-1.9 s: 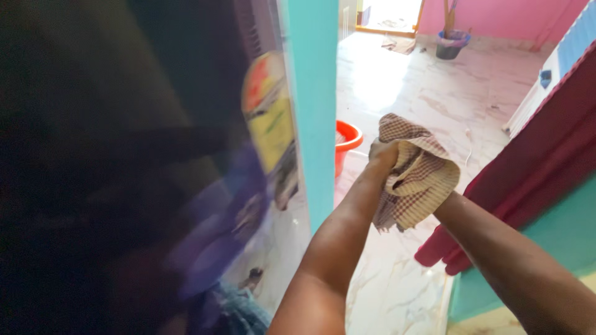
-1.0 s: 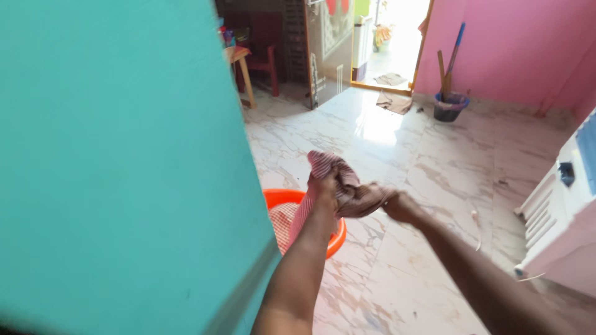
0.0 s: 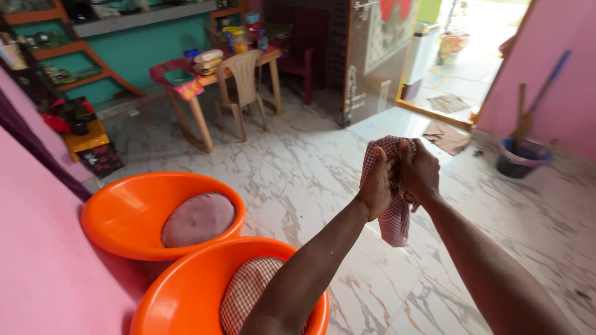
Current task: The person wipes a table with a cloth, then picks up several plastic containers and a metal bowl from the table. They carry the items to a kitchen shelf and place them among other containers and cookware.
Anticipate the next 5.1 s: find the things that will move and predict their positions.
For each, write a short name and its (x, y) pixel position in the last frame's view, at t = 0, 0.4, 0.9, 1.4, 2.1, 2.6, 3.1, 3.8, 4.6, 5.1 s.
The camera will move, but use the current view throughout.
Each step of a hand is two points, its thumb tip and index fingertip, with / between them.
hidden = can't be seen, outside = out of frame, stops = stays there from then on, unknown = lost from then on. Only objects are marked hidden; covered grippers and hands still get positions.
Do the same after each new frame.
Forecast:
red checkered cloth: (394, 188) (359, 139) (319, 126) (269, 102) (261, 79) (252, 67) (234, 58) (239, 69) stops
left hand: (374, 149)/(405, 155) (345, 97)/(344, 108) (306, 78)/(308, 81) (261, 71)/(262, 79) (236, 48)/(231, 52) (221, 48)/(218, 50) (213, 41)/(210, 43) (169, 40)/(169, 38) (126, 35)/(119, 33) (91, 32)/(91, 28)
right hand: (404, 141)/(406, 146) (372, 84)/(360, 95) (310, 76)/(308, 73) (282, 82)/(275, 77) (258, 43)/(260, 43) (241, 30)/(242, 28) (228, 30)/(231, 26) (189, 34)/(190, 32) (140, 44)/(136, 35) (119, 47)/(118, 41)

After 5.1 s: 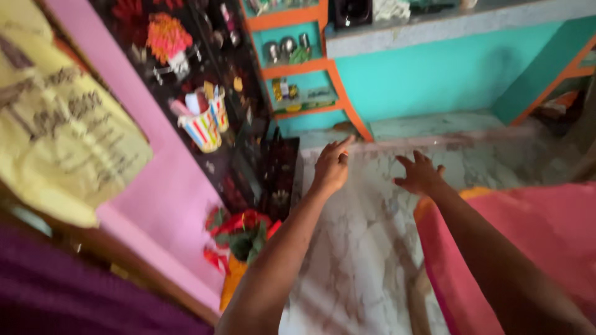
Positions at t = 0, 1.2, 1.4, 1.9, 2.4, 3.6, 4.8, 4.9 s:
left hand: (344, 150)/(349, 135) (416, 62)/(411, 47) (430, 47)/(429, 34) (513, 37)/(522, 28) outside outside outside outside
right hand: (394, 182)/(399, 156) (448, 80)/(464, 60) (459, 74)/(479, 54) (542, 79)/(580, 63) outside outside outside outside

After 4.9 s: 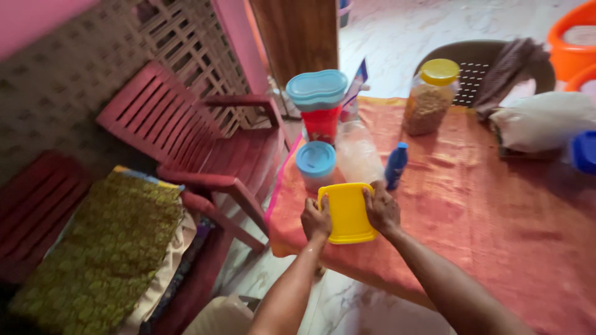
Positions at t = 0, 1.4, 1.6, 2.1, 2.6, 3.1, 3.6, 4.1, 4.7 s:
square container with yellow lid: (348, 214) (528, 197) (532, 198) (532, 198) (532, 198) (532, 198) (531, 208) (541, 211) outside
square container with blue lid: (584, 152) (584, 152) (589, 159) (589, 164) outside (569, 166) (545, 181) (556, 182) outside
left hand: (326, 195)/(319, 208) (506, 166)/(487, 176) (511, 163)/(492, 173) (510, 163)/(492, 173) (508, 160)/(493, 173) (504, 160)/(490, 171) (516, 152)/(508, 152) (523, 154)/(523, 155) outside
right hand: (366, 189)/(372, 187) (589, 158)/(584, 165) outside outside outside outside (576, 193)/(570, 187) (579, 182)/(564, 179) outside

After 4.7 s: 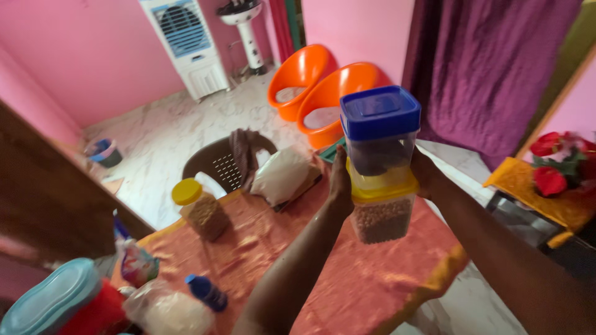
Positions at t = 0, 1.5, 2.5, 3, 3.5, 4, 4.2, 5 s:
square container with yellow lid: (382, 207) (558, 72) (413, 36) (347, 28) (291, 29) (243, 34) (236, 32) (214, 21)
square container with blue lid: (379, 132) (565, 17) (394, 7) (327, 3) (268, 8) (226, 15) (220, 14) (204, 6)
left hand: (339, 148)/(361, 146) (529, 22)/(527, 32) (381, 14)/(385, 18) (317, 11)/(320, 16) (262, 15)/(265, 20) (218, 20)/(222, 24) (212, 20)/(216, 25) (196, 10)/(200, 17)
right hand: (397, 143)/(384, 145) (576, 24)/(555, 33) (404, 8)/(393, 17) (336, 6)/(329, 13) (275, 10)/(270, 17) (233, 22)/(228, 25) (227, 20)/(223, 23) (211, 9)/(208, 13)

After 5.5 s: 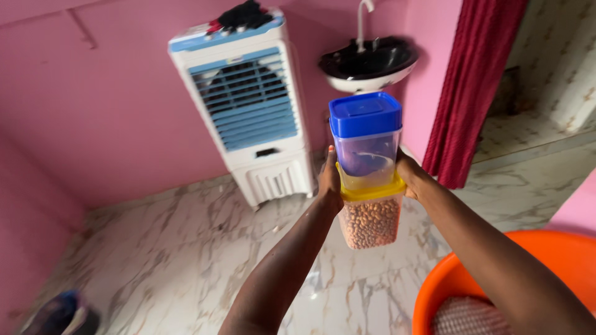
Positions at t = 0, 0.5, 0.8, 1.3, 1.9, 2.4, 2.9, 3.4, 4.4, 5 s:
square container with yellow lid: (372, 214) (412, 136) (427, 113) (490, 94) (570, 63) outside outside outside outside outside
square container with blue lid: (366, 138) (414, 77) (438, 61) (518, 45) outside outside outside outside outside outside
left hand: (329, 148)/(344, 152) (384, 87)/(393, 94) (413, 66)/(427, 72) (489, 45)/(504, 51) (571, 19)/(582, 26) outside outside outside outside outside
right hand: (389, 143)/(371, 151) (426, 82)/(414, 90) (447, 66)/(438, 75) (536, 54)/(521, 62) outside outside outside outside outside outside

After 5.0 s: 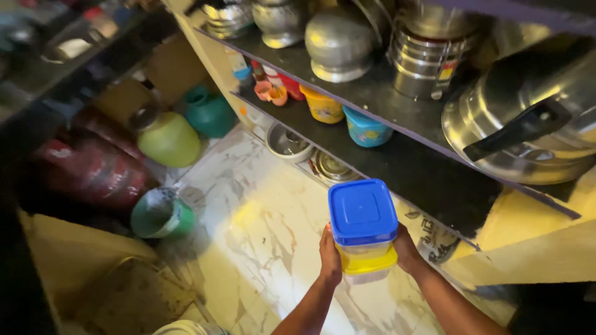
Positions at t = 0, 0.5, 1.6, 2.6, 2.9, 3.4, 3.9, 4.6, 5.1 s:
square container with yellow lid: (369, 263) (405, 227) (418, 189) (391, 176) (382, 171) (377, 166) (403, 156) (399, 172) hidden
square container with blue lid: (362, 217) (408, 197) (429, 167) (431, 180) (424, 187) (448, 190) (447, 184) stops
left hand: (328, 226)/(340, 219) (375, 187)/(384, 178) (391, 162)/(398, 162) (389, 183)/(392, 183) (372, 177)/(374, 177) (361, 167)/(358, 169) (379, 158)/(381, 159) (376, 191)/(378, 179) (385, 179)/(382, 179)
right hand: (388, 220)/(376, 218) (427, 203)/(425, 198) (446, 184)/(462, 170) (424, 202)/(449, 194) (422, 210)/(447, 201) (439, 208)/(460, 201) (432, 194)/(447, 185) (386, 193)/(382, 178) (395, 182)/(398, 169)

